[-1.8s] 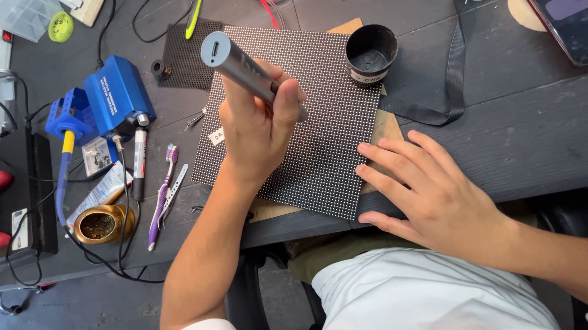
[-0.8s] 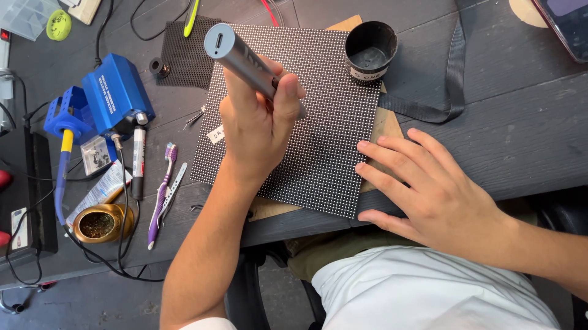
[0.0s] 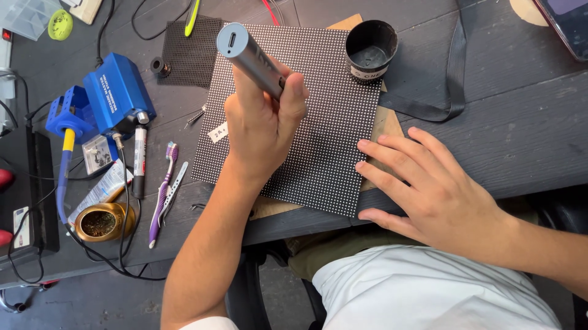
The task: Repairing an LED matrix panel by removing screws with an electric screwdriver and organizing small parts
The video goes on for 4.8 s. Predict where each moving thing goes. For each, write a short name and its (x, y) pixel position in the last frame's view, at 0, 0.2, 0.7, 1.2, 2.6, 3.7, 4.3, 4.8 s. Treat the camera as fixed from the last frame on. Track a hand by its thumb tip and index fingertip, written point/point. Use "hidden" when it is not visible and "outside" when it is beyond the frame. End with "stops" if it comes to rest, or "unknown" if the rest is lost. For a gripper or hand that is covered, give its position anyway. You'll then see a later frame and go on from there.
silver electric screwdriver: (258, 67) (261, 67) (263, 65) (266, 66) (365, 75) (362, 70) stops
left hand: (295, 80)/(285, 71) (297, 79)/(287, 71) (299, 79)/(291, 73) (303, 82)/(292, 74) (398, 96)/(379, 78) stops

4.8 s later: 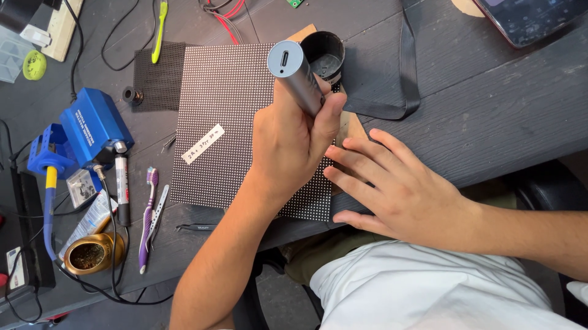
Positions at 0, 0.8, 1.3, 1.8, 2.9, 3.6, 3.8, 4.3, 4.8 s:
silver electric screwdriver: (301, 84) (303, 86) (306, 85) (305, 81) (291, 79) (268, 81) stops
left hand: (335, 102)/(318, 89) (335, 101)/(321, 89) (337, 103)/(322, 87) (336, 99)/(323, 86) (331, 97)/(313, 86) (307, 96)/(289, 89) stops

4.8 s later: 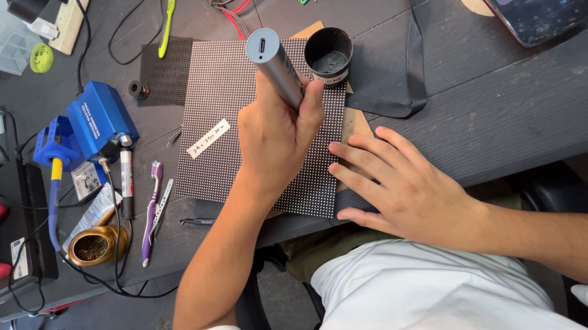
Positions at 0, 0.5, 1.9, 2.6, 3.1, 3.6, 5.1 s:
silver electric screwdriver: (281, 74) (284, 74) (238, 77) (245, 74) (250, 74) (238, 74) (266, 109)
left hand: (316, 88)/(299, 81) (316, 88)/(303, 83) (280, 84)/(269, 81) (284, 83)/(271, 83) (285, 82)/(273, 82) (278, 82)/(265, 80) (300, 111)/(300, 106)
right hand: (338, 216)/(332, 166) (338, 216)/(332, 166) (338, 217)/(333, 168) (338, 217)/(332, 169) (337, 217)/(332, 169) (337, 217)/(333, 168) (349, 164)/(349, 145)

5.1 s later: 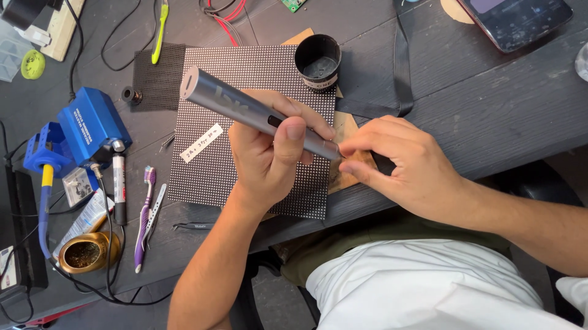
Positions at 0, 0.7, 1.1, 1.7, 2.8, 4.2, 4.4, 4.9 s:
silver electric screwdriver: (259, 116) (234, 80) (238, 81) (238, 82) (244, 80) (251, 82) (246, 84) (161, 89)
left hand: (292, 118)/(292, 113) (271, 89)/(260, 88) (275, 91)/(265, 88) (277, 91)/(265, 90) (278, 91)/(268, 89) (288, 93)/(271, 99) (282, 95)/(267, 95) (189, 82)/(197, 84)
right hand: (341, 168)/(341, 150) (334, 205)/(325, 164) (334, 204)/(325, 165) (335, 204)/(326, 165) (337, 205)/(328, 164) (335, 207)/(327, 165) (335, 213)/(327, 166) (331, 286)/(318, 231)

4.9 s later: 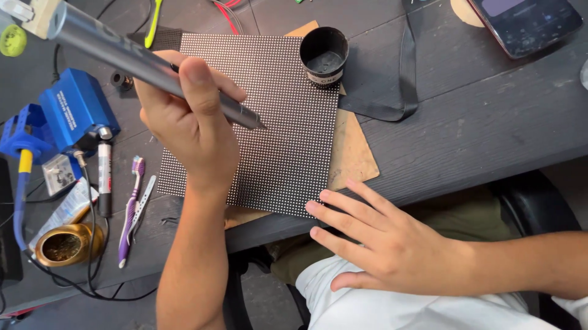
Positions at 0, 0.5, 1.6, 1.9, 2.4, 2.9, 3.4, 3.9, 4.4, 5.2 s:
silver electric screwdriver: (158, 72) (291, 95) (451, 58) (443, 69) (442, 71) (422, 51) (365, 24) (396, 47) (401, 59) (398, 73)
small black cup with label: (324, 56) (324, 56) (326, 60) (327, 12) (321, 36) (303, 59) (296, 56) (288, 54) (282, 62) (278, 59)
left hand: (190, 65)/(197, 69) (317, 110)/(329, 98) (310, 70)/(293, 65) (308, 32)/(311, 31) (290, 51)/(312, 40) (258, 68)/(268, 60) (248, 47)/(262, 47) (239, 51)/(247, 54) (249, 37)/(237, 41) (278, 149)/(272, 155)
right hand: (327, 288)/(316, 232) (363, 179)/(378, 113) (426, 95)/(423, 94) (419, 100)/(416, 100) (415, 103)/(412, 102) (378, 82)/(405, 88) (336, 32)/(375, 49) (390, 67)/(417, 55) (395, 75)/(425, 65) (382, 91)/(409, 71)

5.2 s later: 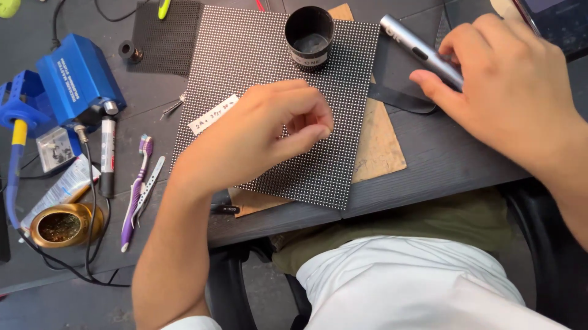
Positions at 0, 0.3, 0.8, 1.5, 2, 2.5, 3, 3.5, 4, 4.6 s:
silver electric screwdriver: (435, 60) (446, 65) stops
left hand: (326, 127)/(319, 133) (320, 121)/(313, 127) (270, 80)/(262, 84) (248, 82)/(263, 85) (275, 126)/(283, 92) (346, 199)/(361, 180) (351, 206)/(373, 184) (366, 211)/(392, 192) (368, 210)/(395, 191) (365, 206)/(394, 186)
right hand: (421, 78)/(454, 57) (359, 219)/(355, 190) (350, 219)/(351, 198) (354, 219)/(354, 200) (361, 212)/(364, 198) (367, 206)/(367, 191) (366, 201)/(375, 194) (374, 202)/(371, 193) (375, 203)/(372, 192) (376, 198)/(381, 191)

